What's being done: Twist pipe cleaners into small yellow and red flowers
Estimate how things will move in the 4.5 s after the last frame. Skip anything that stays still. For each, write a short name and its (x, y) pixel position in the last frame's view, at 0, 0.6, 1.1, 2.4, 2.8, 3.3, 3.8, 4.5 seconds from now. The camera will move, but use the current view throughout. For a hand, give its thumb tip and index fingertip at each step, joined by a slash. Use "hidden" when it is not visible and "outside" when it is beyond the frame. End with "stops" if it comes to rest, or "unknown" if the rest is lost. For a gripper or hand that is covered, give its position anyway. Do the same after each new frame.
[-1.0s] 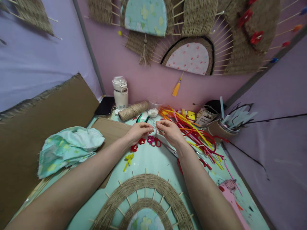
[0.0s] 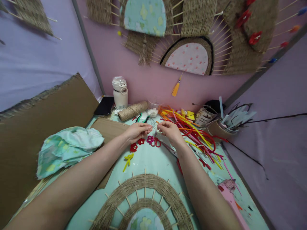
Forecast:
left hand: (152, 127)/(152, 127) (153, 128)/(151, 127) (154, 128)/(155, 122) (151, 127)/(153, 125) (152, 129)/(154, 130) (153, 123)/(154, 125) stops
right hand: (157, 125)/(158, 126) (152, 130)/(150, 130) (155, 125)/(154, 129) (155, 127)/(156, 131) (153, 129)/(154, 133) (155, 124)/(155, 129) (157, 120)/(155, 119) (156, 123)/(153, 123)

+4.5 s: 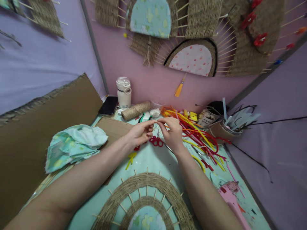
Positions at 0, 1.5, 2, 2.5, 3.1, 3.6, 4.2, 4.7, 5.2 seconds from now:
yellow pipe cleaner flower: (131, 158) (131, 158) (136, 153) (162, 200) (149, 200) (152, 207) (147, 203) (151, 201) (151, 211)
thin silver wire: (157, 122) (156, 125) (164, 124) hidden hidden hidden hidden hidden hidden
left hand: (157, 120)/(155, 123) (155, 127)/(153, 129) (139, 154)/(137, 153) (160, 199)/(159, 191) (151, 203)/(145, 188) (154, 205)/(148, 192) (143, 194)/(148, 193) (157, 201)/(153, 187) (152, 207)/(152, 205)
right hand: (159, 123)/(157, 122) (159, 124)/(158, 126) (168, 124)/(164, 126) (174, 182)/(169, 176) unknown

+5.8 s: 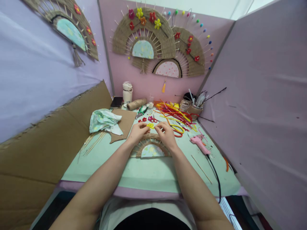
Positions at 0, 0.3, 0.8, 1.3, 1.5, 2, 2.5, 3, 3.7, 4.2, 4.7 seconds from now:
right hand: (156, 127)/(155, 129) (155, 127)/(153, 129) (153, 129)/(151, 130) (150, 130)/(147, 131) (149, 131)/(146, 132) (157, 126)/(155, 127) (155, 127)/(153, 128) (157, 125)/(155, 127) (156, 127)/(154, 128) (156, 128)/(153, 129) (157, 125)/(155, 127)

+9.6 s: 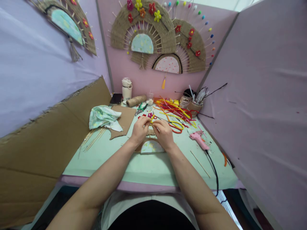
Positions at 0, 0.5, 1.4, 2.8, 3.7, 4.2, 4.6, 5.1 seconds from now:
right hand: (153, 126)/(150, 125) (154, 126)/(151, 125) (154, 125)/(152, 126) (157, 122)/(155, 123) (154, 125)/(152, 123) (157, 127)/(150, 124) (161, 124)/(155, 123) (156, 124)/(155, 126)

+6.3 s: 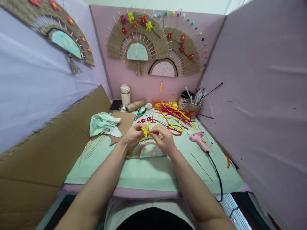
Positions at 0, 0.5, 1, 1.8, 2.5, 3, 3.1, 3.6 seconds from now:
left hand: (147, 132)/(145, 131) (147, 133)/(145, 129) (148, 133)/(147, 131) (152, 134)/(152, 133) (149, 137)/(147, 138) (148, 133)/(147, 133) (148, 134)/(147, 134) (149, 136)/(147, 136)

